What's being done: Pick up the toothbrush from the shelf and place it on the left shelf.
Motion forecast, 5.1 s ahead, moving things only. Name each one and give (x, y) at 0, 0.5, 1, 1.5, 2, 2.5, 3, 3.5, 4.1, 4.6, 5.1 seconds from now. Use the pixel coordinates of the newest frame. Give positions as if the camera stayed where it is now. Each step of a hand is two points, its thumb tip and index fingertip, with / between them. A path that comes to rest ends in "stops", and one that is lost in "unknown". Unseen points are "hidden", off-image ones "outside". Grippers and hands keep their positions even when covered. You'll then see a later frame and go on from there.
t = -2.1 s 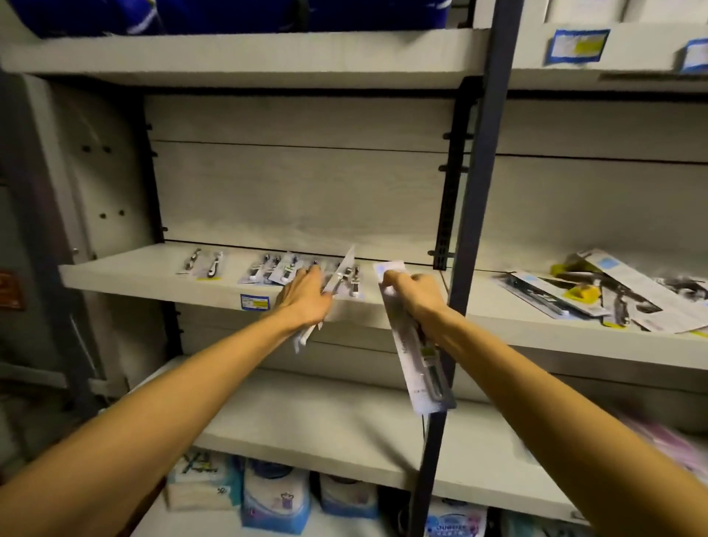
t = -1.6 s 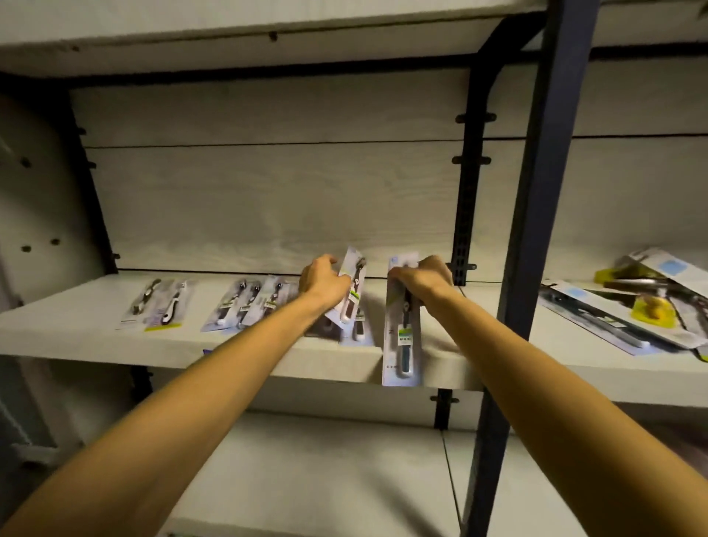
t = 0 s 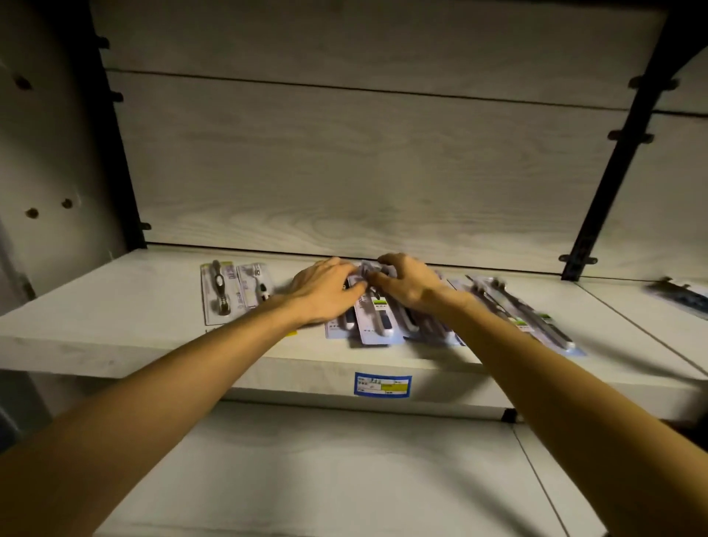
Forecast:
lavender toothbrush pack, gray brush: (377, 309) (419, 330) stops
left hand: (364, 279)/(362, 270) (411, 285)/(400, 277) outside outside outside outside outside outside outside outside outside
right hand: (368, 270)/(378, 263) (451, 286)/(457, 263) outside outside outside outside outside outside outside outside outside

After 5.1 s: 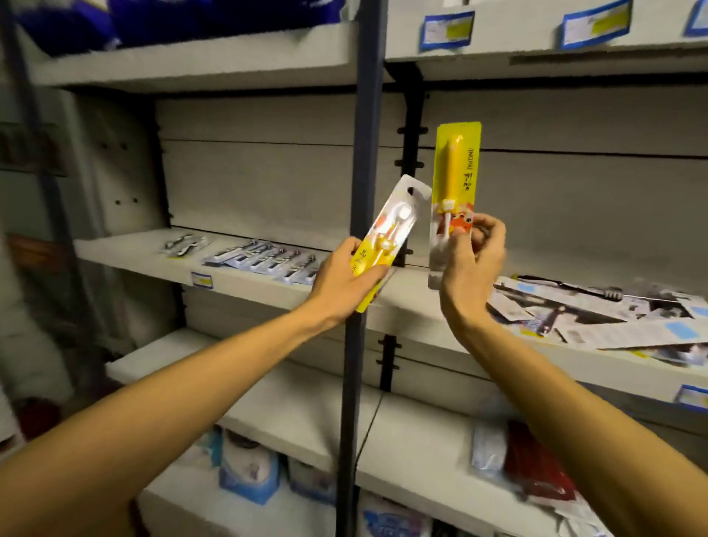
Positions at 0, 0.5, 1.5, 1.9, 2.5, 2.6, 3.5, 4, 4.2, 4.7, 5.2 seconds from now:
yellow and white fox children's toothbrush pack: (386, 240) (209, 262) (137, 235) (138, 246) hidden hidden hidden hidden hidden hidden hidden
yellow children's toothbrush pack, yellow handle: (455, 203) (250, 232) (172, 236) (157, 234) (166, 233) stops
lavender toothbrush pack, dark green brush: (559, 297) (559, 297) (559, 297) (559, 297) (559, 297) (559, 297) (559, 297) (559, 297) (559, 297) (560, 300) (525, 236)
Jing Pai black toothbrush pack: (570, 287) (570, 287) (570, 287) (570, 287) (570, 287) (570, 287) (570, 287) (570, 287) (570, 287) (570, 287) (552, 283)
left hand: (387, 267)/(373, 258) (211, 271)/(202, 265) (133, 233)/(130, 226) (136, 233)/(136, 239) (133, 227)/(137, 223) (138, 230)/(143, 224) (335, 330)/(348, 311) (482, 301)/(486, 284) (507, 296)/(510, 277) (524, 283)/(527, 280) (496, 251)/(487, 256)
right hand: (459, 229)/(464, 219) (249, 239)/(252, 237) (163, 233)/(165, 225) (136, 231)/(138, 233) (148, 226)/(166, 221) (152, 230)/(172, 218) (384, 331)/(404, 301) (556, 322)/(573, 311) (576, 316)/(586, 316) (617, 286)/(616, 276) (583, 298)/(590, 286)

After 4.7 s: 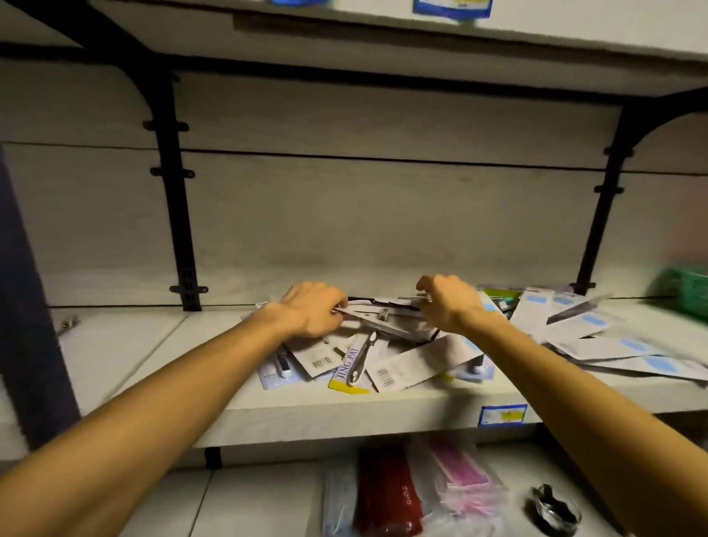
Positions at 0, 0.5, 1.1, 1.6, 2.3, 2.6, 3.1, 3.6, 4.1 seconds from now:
lavender toothbrush pack, dark green brush: (378, 323) (333, 256) (326, 263) (255, 267) (269, 364) (412, 350) (560, 317) (542, 331) (464, 317)
Jing Pai black toothbrush pack: (384, 303) (370, 303) (403, 248) (329, 240) (356, 344) (490, 332) (626, 336) (564, 322) (504, 314)
left hand: (339, 313)/(343, 307) (304, 279)/(296, 286) (330, 271)/(333, 274) (256, 303)/(262, 297) (279, 345)/(264, 326) (431, 353)/(428, 338) (594, 328)/(582, 315) (580, 340)/(563, 329) (486, 328)/(481, 316)
right hand: (424, 300)/(423, 288) (399, 314)/(405, 298) (424, 271)/(429, 268) (325, 274)/(333, 262) (348, 367)/(349, 349) (487, 353)/(497, 353) (637, 343)/(644, 356) (570, 316)/(576, 332) (508, 311)/(518, 324)

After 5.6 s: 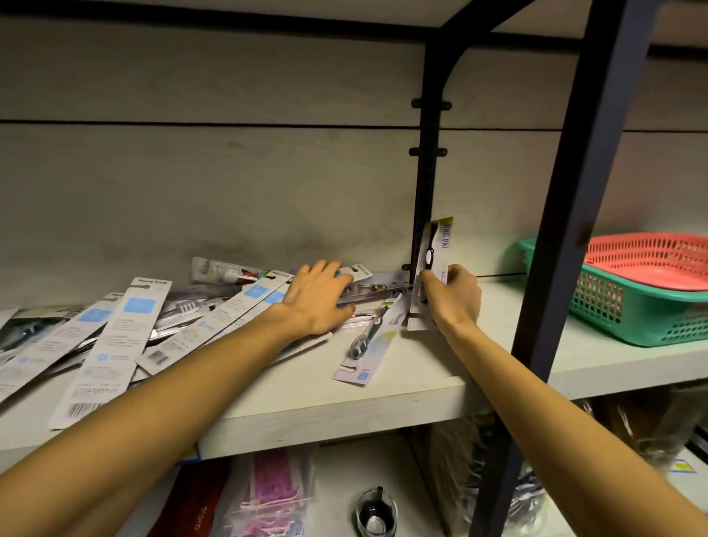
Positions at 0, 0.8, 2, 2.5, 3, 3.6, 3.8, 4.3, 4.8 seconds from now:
Jing Pai black toothbrush pack: (430, 272) (421, 269) (388, 258) (378, 261) (405, 262) (432, 237) (410, 225) (213, 249) outside
lavender toothbrush pack, pink brush: (352, 275) (352, 275) (309, 286) (307, 286) (347, 285) (334, 222) (306, 223) (104, 290) outside
left hand: (355, 303)/(350, 278) (353, 296)/(335, 278) (311, 304)/(308, 274) (312, 296)/(310, 274) (346, 299)/(344, 288) (321, 217)/(327, 213) (292, 225)/(299, 222) (61, 279)/(64, 285) outside
right hand: (428, 271)/(434, 285) (415, 266)/(417, 273) (379, 263)/(390, 255) (373, 267)/(381, 257) (399, 268)/(406, 260) (423, 251)/(432, 249) (402, 241)/(410, 235) (205, 268)/(215, 257) outside

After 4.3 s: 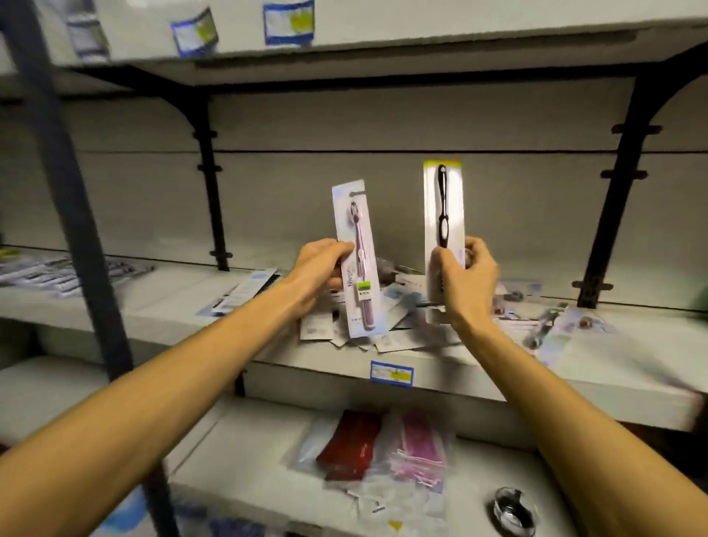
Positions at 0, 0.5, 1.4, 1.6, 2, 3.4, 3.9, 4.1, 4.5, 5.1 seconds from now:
Jing Pai black toothbrush pack: (445, 240) (156, 276) (73, 269) (90, 263) (54, 245) outside outside hidden hidden hidden
lavender toothbrush pack, pink brush: (360, 260) (70, 313) (1, 273) (37, 270) outside hidden outside outside hidden hidden
lavender toothbrush pack, pale green brush: hidden hidden hidden hidden hidden hidden (194, 290) (194, 290) (213, 289) (238, 288)
left hand: (351, 249)/(352, 252) (79, 307)/(93, 303) outside/(13, 260) (40, 268)/(51, 255) (25, 253)/(34, 251) outside/(19, 262) (21, 329)/(49, 321) (79, 347)/(112, 329) (200, 306)/(212, 290) (246, 292)/(234, 290)
right hand: (438, 252)/(445, 246) (139, 295)/(154, 289) (60, 266)/(80, 258) (79, 259)/(97, 253) (43, 243)/(61, 236) outside/(20, 246) (47, 330)/(67, 309) (101, 359)/(124, 334) (231, 328)/(252, 307) (296, 297)/(308, 299)

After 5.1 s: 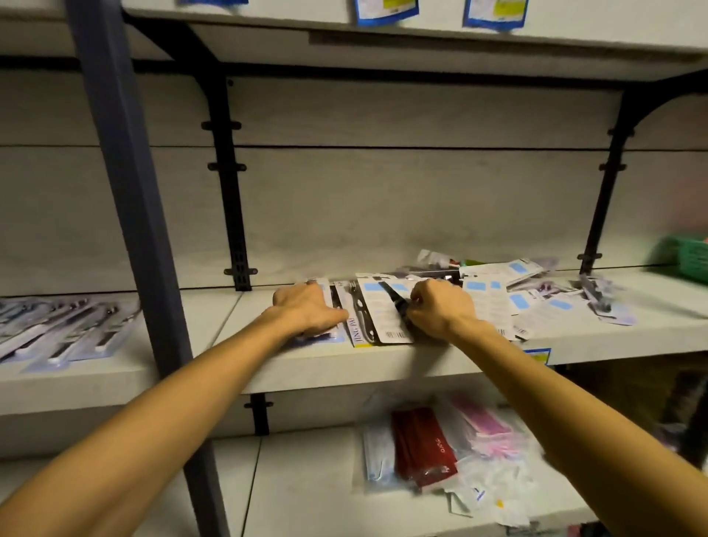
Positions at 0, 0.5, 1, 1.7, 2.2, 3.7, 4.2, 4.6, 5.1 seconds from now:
lavender toothbrush pack, pale green brush: (324, 304) (328, 295) (386, 254) (597, 276) (622, 285) hidden (647, 292) stops
lavender toothbrush pack, gray-green brush: (403, 306) (440, 295) (448, 254) (620, 278) (662, 293) outside stops
lavender toothbrush pack, beige brush: hidden hidden hidden hidden hidden (597, 262) (616, 261) (621, 251) (624, 202)
lavender toothbrush pack, mauve brush: hidden hidden hidden hidden hidden hidden (553, 271) (554, 274) (554, 222)
left hand: (346, 307)/(320, 307) (323, 280)/(317, 279) (379, 279)/(369, 258) (582, 295)/(573, 278) (605, 284)/(602, 282) (577, 270)/(570, 260) (558, 286)/(541, 282) (581, 260)/(571, 259) (559, 192)/(546, 193)
right hand: (410, 302)/(416, 303) (446, 274)/(441, 286) (467, 263)/(450, 260) (619, 287)/(607, 267) (635, 281)/(648, 295) (593, 256)/(600, 258) (622, 256)/(621, 252) (627, 247)/(626, 243) (624, 208)/(628, 199)

